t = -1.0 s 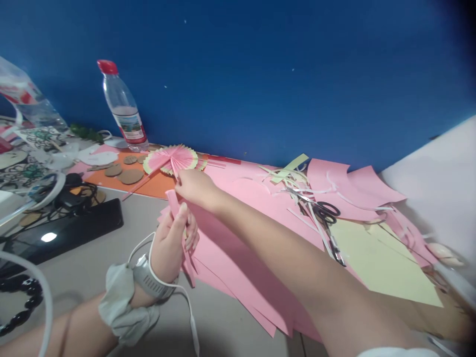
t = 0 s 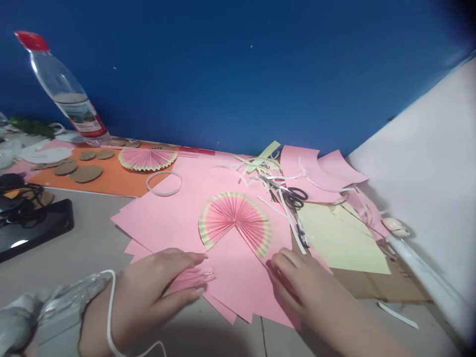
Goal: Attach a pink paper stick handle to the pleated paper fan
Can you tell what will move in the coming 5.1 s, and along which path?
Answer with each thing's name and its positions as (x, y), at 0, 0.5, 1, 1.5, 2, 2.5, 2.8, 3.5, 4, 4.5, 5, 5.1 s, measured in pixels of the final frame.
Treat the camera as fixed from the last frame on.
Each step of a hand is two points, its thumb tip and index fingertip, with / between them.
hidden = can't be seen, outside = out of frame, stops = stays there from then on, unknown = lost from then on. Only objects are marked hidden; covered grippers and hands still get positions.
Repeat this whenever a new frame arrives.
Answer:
folded pink paper fan with stick handle: (190, 279) (191, 282) (193, 259) (189, 249) (201, 239) (216, 236) (218, 234) (222, 241) (186, 190) (211, 202) (219, 203) (216, 200)
pink pleated paper fan with yellow-green edge: (234, 216) (217, 209) (220, 206) (218, 222) (221, 238) (227, 243) (232, 223) (234, 224) (218, 222) (245, 204) (236, 204) (234, 201)
left hand: (199, 288)/(205, 260) (205, 287)/(210, 256) (206, 264)/(203, 243) (202, 255)/(197, 237) (213, 241)/(195, 247) (224, 238)/(212, 242) (226, 241)/(217, 240) (228, 251)/(220, 245) (200, 194)/(185, 205) (222, 191)/(233, 190) (234, 200)/(241, 186) (231, 199)/(241, 188)
right hand: (279, 274)/(272, 276) (230, 229)/(229, 210) (242, 225)/(232, 223) (246, 244)/(227, 248) (236, 262)/(221, 260) (235, 262)/(222, 261) (236, 253)/(230, 254) (231, 234)/(225, 220) (220, 224)/(224, 225) (241, 189)/(233, 204) (234, 201)/(229, 210) (234, 201)/(228, 211)

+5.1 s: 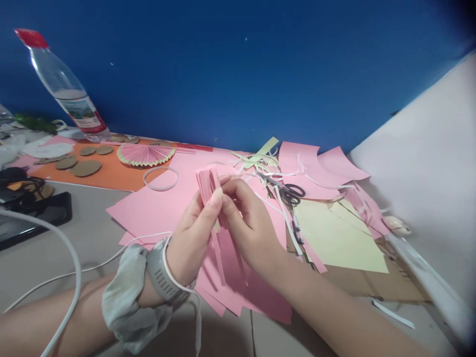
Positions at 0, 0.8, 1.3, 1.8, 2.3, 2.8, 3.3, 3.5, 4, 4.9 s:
folded pink paper fan with stick handle: (205, 192) (180, 173) (188, 177) (196, 184) (231, 219) (239, 270) (247, 245) (224, 234) (197, 194) (202, 207)
pink pleated paper fan with yellow-green edge: (216, 190) (194, 177) (199, 175) (207, 180) (243, 218) (259, 267) (263, 243) (234, 235) (204, 192) (212, 205)
pink pleated paper fan with yellow-green edge: (146, 155) (146, 155) (146, 155) (146, 155) (146, 155) (146, 155) (146, 155) (146, 155) (146, 155) (209, 166)
left hand: (218, 191)/(230, 181) (193, 163)/(212, 181) (209, 172)/(217, 189) (217, 181)/(224, 195) (247, 224)/(237, 251) (240, 262)/(249, 249) (238, 236)/(243, 257) (258, 245)/(259, 266) (216, 188)/(225, 204) (227, 211)/(240, 225)
right hand: (220, 193)/(215, 203) (197, 213)/(209, 209) (199, 210)/(203, 206) (204, 213)/(204, 206) (231, 236)/(205, 192) (228, 280)/(185, 275) (224, 252)/(192, 255) (229, 182)/(208, 180) (169, 143)/(166, 141) (237, 157)/(236, 160)

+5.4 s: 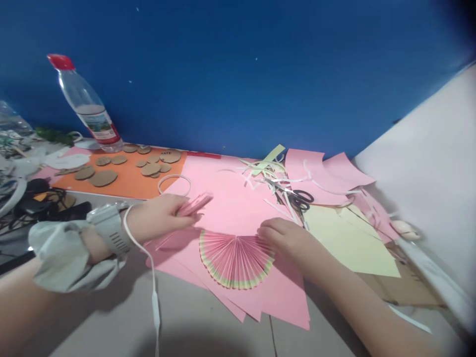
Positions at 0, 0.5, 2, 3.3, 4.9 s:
folded pink paper fan with stick handle: (190, 206) (194, 227) (227, 237) (233, 227) (249, 249)
pink pleated paper fan with yellow-green edge: (196, 207) (200, 230) (235, 241) (243, 224) (258, 249)
pink pleated paper fan with yellow-green edge: (237, 259) (239, 248) hidden (254, 223) (267, 250)
left hand: (201, 217)/(192, 221) (210, 240)/(186, 248) (248, 255)/(243, 267) (266, 233)/(266, 239) (285, 266)/(284, 289)
right hand: (269, 237)/(260, 238) (265, 241)/(267, 246) (241, 249)/(238, 248) (252, 219)/(256, 222) (251, 219)/(228, 234)

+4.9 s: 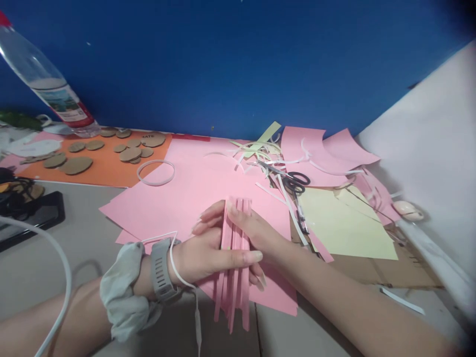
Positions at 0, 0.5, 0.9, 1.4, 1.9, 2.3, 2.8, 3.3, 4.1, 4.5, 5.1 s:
folded pink paper fan with stick handle: (227, 236) (229, 239) (226, 239) (238, 267) (239, 267) (231, 247) (235, 225) (236, 235) (241, 223) (238, 220) (234, 225)
pink pleated paper fan with yellow-green edge: (237, 236) (237, 240) (235, 239) (259, 266) (259, 262) (243, 248) (245, 228) (246, 237) (250, 227) (247, 224) (243, 227)
pink pleated paper fan with yellow-green edge: (245, 237) (246, 241) (244, 240) (278, 269) (278, 261) (254, 248) (254, 229) (255, 238) (258, 230) (255, 227) (251, 229)
left hand: (266, 254)/(265, 278) (265, 257)/(258, 285) (261, 252)/(255, 282) (223, 259)/(194, 291) (267, 306)/(251, 316) (277, 266)/(272, 306) (257, 235)/(263, 246) (262, 253)/(261, 227) (262, 251)/(254, 290) (251, 245)/(259, 270) (252, 246)/(262, 268)
right hand: (229, 202)/(204, 220) (220, 214)/(218, 235) (218, 219)/(218, 234) (236, 320)/(198, 287) (233, 249)/(186, 263) (225, 225)/(201, 220) (238, 186)/(220, 187) (237, 203)/(216, 206) (253, 192)/(231, 190) (247, 188)/(225, 186) (234, 188)/(220, 196)

